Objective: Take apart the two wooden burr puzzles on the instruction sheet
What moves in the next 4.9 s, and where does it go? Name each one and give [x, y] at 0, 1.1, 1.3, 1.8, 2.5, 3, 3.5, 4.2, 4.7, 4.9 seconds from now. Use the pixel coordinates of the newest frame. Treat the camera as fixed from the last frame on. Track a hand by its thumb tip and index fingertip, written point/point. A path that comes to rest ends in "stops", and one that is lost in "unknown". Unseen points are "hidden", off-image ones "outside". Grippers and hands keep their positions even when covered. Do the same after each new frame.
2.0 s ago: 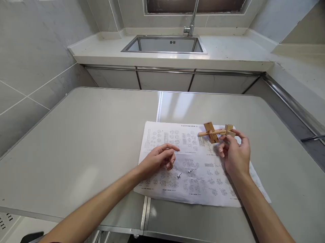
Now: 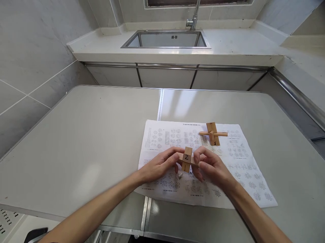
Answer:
light wooden burr puzzle (core piece): [187, 159] [179, 158] [181, 161] [182, 165] [179, 160] [178, 159] stops
left hand: [182, 155]/[189, 157] [185, 169]/[184, 149] [187, 179]/[185, 148] [190, 192]/[189, 156] [189, 185]/[182, 152] [190, 182]/[180, 154] [189, 179]/[178, 153] [188, 177]/[179, 147] stops
right hand: [197, 163]/[197, 164] [188, 160]/[186, 158] [189, 160]/[187, 160] [188, 170]/[191, 164] [184, 166]/[188, 158] [183, 164]/[183, 161] [184, 163]/[183, 160] stops

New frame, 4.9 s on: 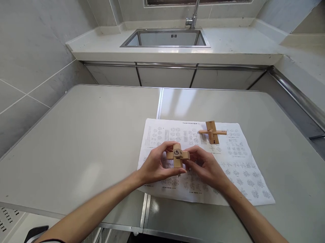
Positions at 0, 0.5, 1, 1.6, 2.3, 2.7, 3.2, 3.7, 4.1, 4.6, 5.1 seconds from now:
light wooden burr puzzle (core piece): [178, 155] [178, 154] [178, 156] [178, 157] [178, 159] [185, 144] [183, 143] [181, 146] [182, 147] [179, 155] [176, 155]
light notched wooden puzzle piece: hidden hidden hidden hidden hidden [168, 147] [168, 132] stops
light notched wooden puzzle piece: hidden hidden hidden hidden hidden [176, 148] [175, 148] [173, 151] [174, 151] [183, 153] [182, 148]
left hand: [187, 174]/[178, 147] [187, 172]/[179, 148] [187, 175]/[178, 148] [187, 175]/[179, 150] [183, 172]/[178, 155] [173, 155]/[169, 139] [174, 156]/[176, 141] [177, 153]/[178, 154] [177, 155]/[178, 156] [175, 157]/[178, 154] [175, 155]/[176, 156]
right hand: [183, 159]/[183, 157] [184, 160]/[185, 159] [184, 160]/[183, 157] [183, 162]/[182, 156] [186, 160]/[183, 156] [191, 151]/[188, 147] [189, 150]/[187, 146] [188, 153]/[182, 153] [190, 152]/[185, 162] [187, 158]/[185, 171] [182, 163]/[186, 172]

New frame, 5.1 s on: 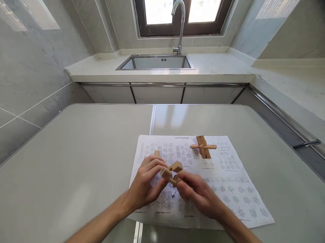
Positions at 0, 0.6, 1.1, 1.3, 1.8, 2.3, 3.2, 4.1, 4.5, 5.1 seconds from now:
light wooden burr puzzle (core piece): [170, 176] [171, 167] [175, 165] [173, 167] [169, 172] [171, 172] [151, 150] [144, 146] stops
light notched wooden puzzle piece: [157, 155] [157, 155] [157, 155] [156, 160] [160, 169] [161, 171] [147, 153] [140, 149] stops
light notched wooden puzzle piece: [175, 167] [149, 155] [147, 162] [149, 164] [154, 170] [156, 172] [143, 156] [136, 151] stops
left hand: [169, 176]/[170, 176] [152, 158]/[142, 169] [156, 170]/[147, 155] [160, 176]/[156, 153] [166, 181]/[162, 161] [166, 182]/[162, 164] [154, 157]/[148, 145] [148, 150]/[138, 138] [157, 176]/[151, 190] [162, 184]/[156, 197]
right hand: [176, 185]/[181, 195] [176, 174]/[179, 184] [179, 171]/[182, 178] [178, 172]/[181, 176] [174, 176]/[177, 181] [172, 178]/[172, 178] [172, 178]/[169, 173] [174, 177]/[170, 177] [177, 169]/[175, 176] [201, 150]/[195, 150]

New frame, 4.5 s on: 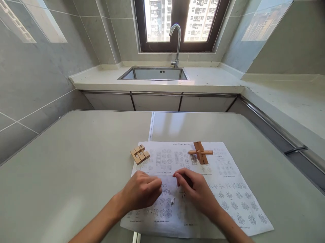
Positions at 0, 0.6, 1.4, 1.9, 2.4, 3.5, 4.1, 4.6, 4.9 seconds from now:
brown wooden cross puzzle (core slat): [201, 153] [200, 152] [176, 184] [173, 197] [169, 190] [173, 188] [172, 190] [172, 190] [171, 186]
brown C-notched wooden slat: hidden hidden hidden hidden hidden [172, 179] [172, 184] [172, 186] [171, 187]
left hand: [157, 181]/[151, 196] [162, 190]/[155, 203] [175, 214]/[173, 164] outside/[179, 177] [177, 228]/[176, 166] [181, 214]/[175, 163] [185, 218]/[175, 170] [185, 221]/[174, 171] [183, 219]/[173, 168]
right hand: [176, 174]/[175, 182] [199, 155]/[194, 156] [182, 195]/[184, 207] [184, 199]/[191, 213] [178, 185]/[178, 196] [178, 180]/[173, 186] [178, 180]/[173, 187] stops

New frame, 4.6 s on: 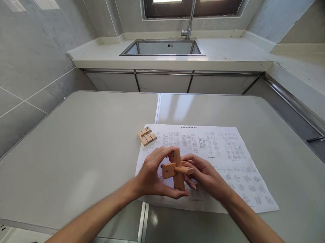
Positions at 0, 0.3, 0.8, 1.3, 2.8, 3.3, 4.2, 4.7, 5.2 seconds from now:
brown wooden cross puzzle (core slat): [177, 169] [177, 165] [176, 166] [176, 163] [171, 158] [169, 153] [174, 162] [175, 164] [177, 162]
brown slotted wooden slat: [169, 171] [169, 166] [169, 166] [183, 163] [191, 158] [186, 161] [192, 155] stops
brown C-notched wooden slat: [178, 165] [177, 166] [176, 167] [176, 164] [168, 152] [167, 149] [173, 157] [174, 155] [175, 150]
left hand: [190, 196]/[181, 151] [188, 194]/[179, 149] [186, 194]/[178, 150] [186, 184]/[180, 149] [176, 163]/[171, 140] [178, 165]/[167, 136] [183, 176]/[176, 143] [182, 174]/[176, 141] [182, 171]/[184, 156]
right hand: [185, 162]/[178, 166] [184, 162]/[178, 166] [184, 164]/[179, 167] [185, 163]/[181, 162] [186, 166]/[191, 145] [181, 165]/[180, 147] [185, 163]/[180, 161] [187, 166]/[184, 165] [188, 164]/[184, 163]

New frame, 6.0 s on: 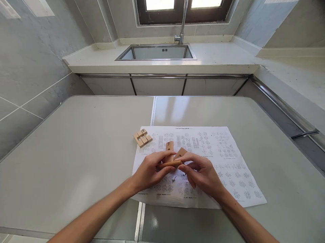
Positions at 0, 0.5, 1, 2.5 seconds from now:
brown wooden cross puzzle (core slat): [171, 163] [170, 167] [190, 167] [179, 166]
brown slotted wooden slat: [180, 155] [180, 155] [180, 155] [170, 166]
brown C-notched wooden slat: [169, 151] [169, 152] [171, 154] [166, 166]
left hand: [174, 167]/[176, 154] [178, 174]/[175, 159] [171, 163]/[174, 165] [180, 177]/[178, 148]
right hand: [179, 166]/[177, 165] [180, 165]/[177, 166] [187, 150]/[185, 156] [181, 159]/[172, 153]

